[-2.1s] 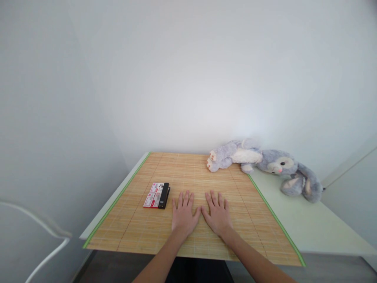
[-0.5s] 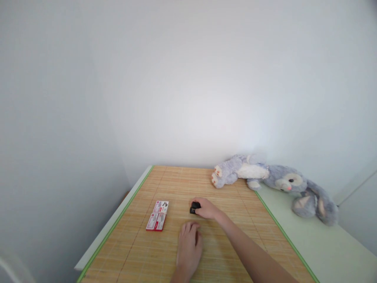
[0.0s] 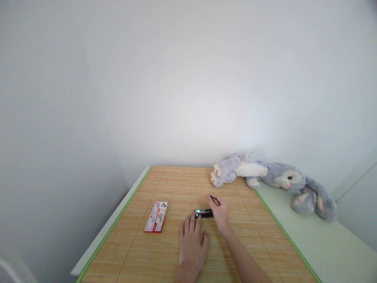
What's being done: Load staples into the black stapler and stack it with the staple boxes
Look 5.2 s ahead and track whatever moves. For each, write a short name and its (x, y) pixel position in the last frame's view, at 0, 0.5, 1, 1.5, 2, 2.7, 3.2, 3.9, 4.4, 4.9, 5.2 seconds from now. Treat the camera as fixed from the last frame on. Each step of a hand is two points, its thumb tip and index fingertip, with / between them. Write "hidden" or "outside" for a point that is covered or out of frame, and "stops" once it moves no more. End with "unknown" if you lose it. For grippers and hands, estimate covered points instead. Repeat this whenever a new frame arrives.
black stapler: (205, 212) (215, 212) (215, 212) (215, 212) (215, 212) (215, 212) (215, 212) (207, 224) (206, 225) (212, 224) (219, 223)
red and white staple box: (158, 223) (158, 223) (182, 234) (212, 231) (204, 230) (211, 230) (213, 231) (214, 237) stops
strip of metal staples: hidden hidden hidden hidden (207, 228) hidden hidden (208, 219) stops
left hand: (205, 233)/(201, 215) (190, 229)/(191, 216) (178, 243)/(182, 230) (207, 239)/(206, 227) (204, 238)/(203, 227) (203, 238)/(203, 228) (207, 236)/(207, 225) (204, 230)/(204, 222) stops
right hand: (210, 198)/(208, 197) (238, 210)/(233, 209) (216, 231)/(214, 235) (217, 226)/(223, 236) (212, 229)/(210, 229) (222, 233)/(221, 230) (216, 237)/(213, 228) (209, 221)/(208, 220) (209, 223)/(207, 220) (219, 224)/(215, 218) (237, 223)/(233, 217)

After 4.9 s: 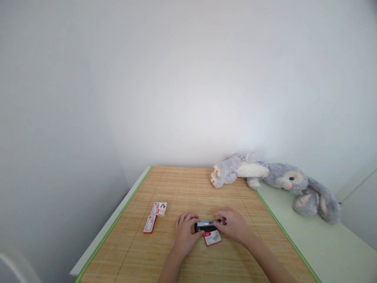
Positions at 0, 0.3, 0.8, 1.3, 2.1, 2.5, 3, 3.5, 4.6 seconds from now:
black stapler: (211, 226) (218, 225) (204, 224) (221, 217) (224, 217) (210, 219) stops
red and white staple box: (213, 238) (213, 238) (213, 238) (214, 239) (205, 230) stops
red and white staple box: (150, 224) (150, 224) (150, 224) (150, 224) (150, 224) (150, 224) (150, 224) (175, 228) (211, 226)
left hand: (204, 234)/(202, 224) (203, 234)/(202, 224) (204, 234)/(202, 224) (205, 246)/(210, 227) (205, 243)/(205, 225) (201, 237)/(203, 220) (186, 223)/(182, 210) (177, 231)/(171, 219) (172, 208)/(173, 199)
right hand: (218, 226)/(214, 220) (237, 225)/(232, 219) (209, 229)/(208, 222) (222, 221)/(224, 221) (228, 219)/(227, 222) (214, 221)/(213, 222) (220, 218)/(216, 217) (220, 218)/(216, 217) (218, 220)/(213, 220)

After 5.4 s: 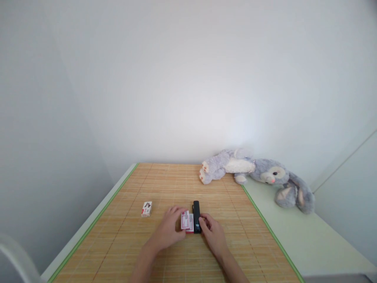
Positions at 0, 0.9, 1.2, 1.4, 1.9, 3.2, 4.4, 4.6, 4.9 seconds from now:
black stapler: (197, 216) (197, 216) (197, 216) (197, 216) (197, 217) (233, 209) (236, 208) stops
red and white staple box: (191, 224) (191, 224) (191, 224) (191, 224) hidden hidden (233, 220) stops
red and white staple box: (185, 221) (189, 221) (189, 221) (189, 221) (191, 223) (230, 212) stops
white staple box with stapler picture: (147, 208) (148, 208) (180, 206) (189, 207) (189, 207) (223, 202) (226, 201) stops
left hand: (181, 229)/(188, 211) (148, 201)/(146, 200) (180, 201)/(179, 200) (188, 203)/(187, 202) (188, 214)/(185, 205) (228, 210)/(220, 200) (230, 225)/(226, 205) stops
right hand: (201, 218)/(199, 219) (192, 238)/(199, 209) (191, 237)/(196, 211) (191, 236)/(195, 213) (192, 234)/(195, 214) (234, 225)/(232, 217) (236, 224)/(234, 215) stops

